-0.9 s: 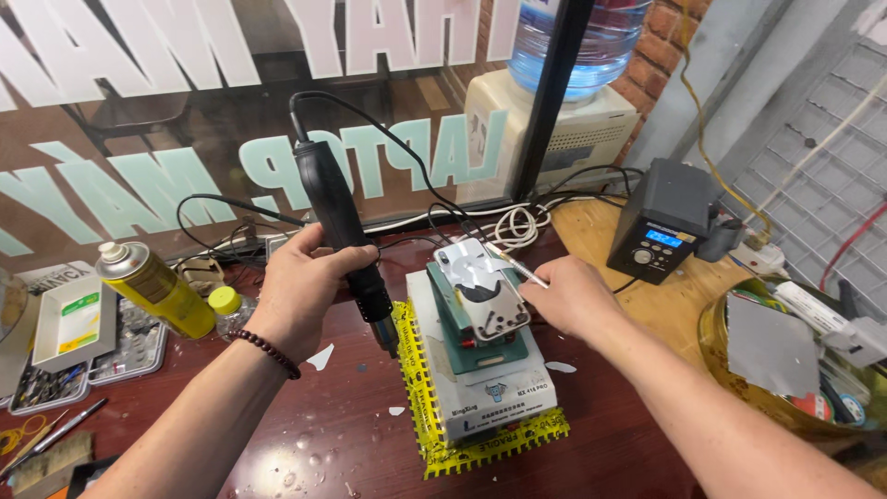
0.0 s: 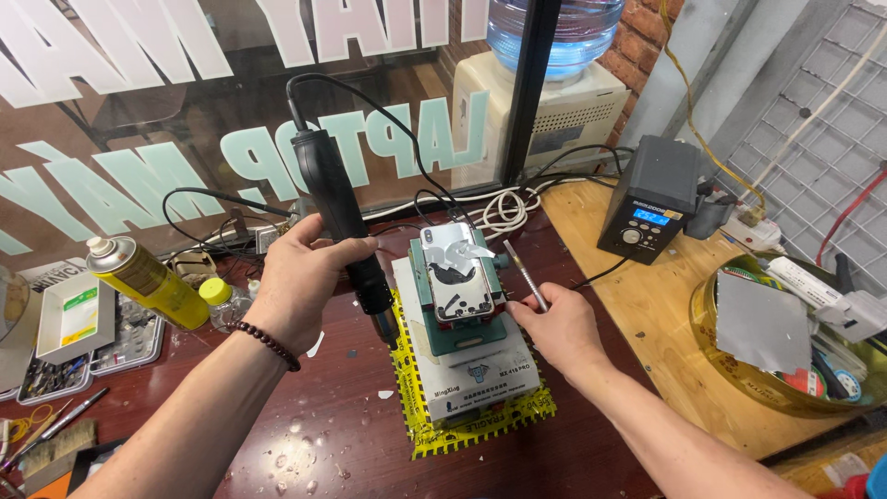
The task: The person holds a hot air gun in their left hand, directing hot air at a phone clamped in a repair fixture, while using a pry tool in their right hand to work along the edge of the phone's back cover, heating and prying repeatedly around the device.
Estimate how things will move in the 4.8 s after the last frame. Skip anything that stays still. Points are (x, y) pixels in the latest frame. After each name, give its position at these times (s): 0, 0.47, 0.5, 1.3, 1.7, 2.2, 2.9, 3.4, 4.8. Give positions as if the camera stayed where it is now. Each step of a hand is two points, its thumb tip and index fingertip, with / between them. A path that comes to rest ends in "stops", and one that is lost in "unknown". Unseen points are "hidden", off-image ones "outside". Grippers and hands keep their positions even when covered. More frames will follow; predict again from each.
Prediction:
black hot air gun: (344, 231) (350, 234) (351, 231) (409, 156) (407, 157) (409, 157) (417, 156) (409, 149) (411, 151)
thin metal pry tool: (528, 280) (528, 294) (532, 293) (494, 292) (494, 293) (493, 294) (498, 291) (492, 290) (499, 293)
left hand: (370, 245)/(364, 230) (375, 248)/(370, 233) (374, 245)/(369, 231) (436, 172)/(427, 161) (434, 174)/(426, 162) (435, 173)/(427, 161) (443, 176)/(437, 160) (436, 170)/(426, 158) (441, 169)/(432, 153)
right hand: (512, 307)/(527, 318) (521, 312)/(541, 325) (523, 309)/(541, 322) (504, 313)/(500, 298) stops

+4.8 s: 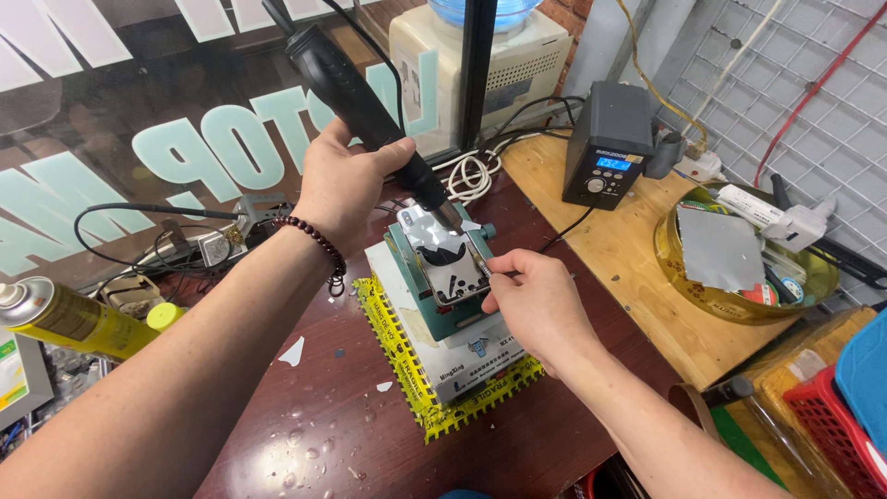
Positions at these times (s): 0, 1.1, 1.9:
black hot air gun: (370, 126) (381, 128) (307, 158)
left hand: (407, 143)/(392, 125) (416, 148)/(401, 129) (334, 172)/(330, 158)

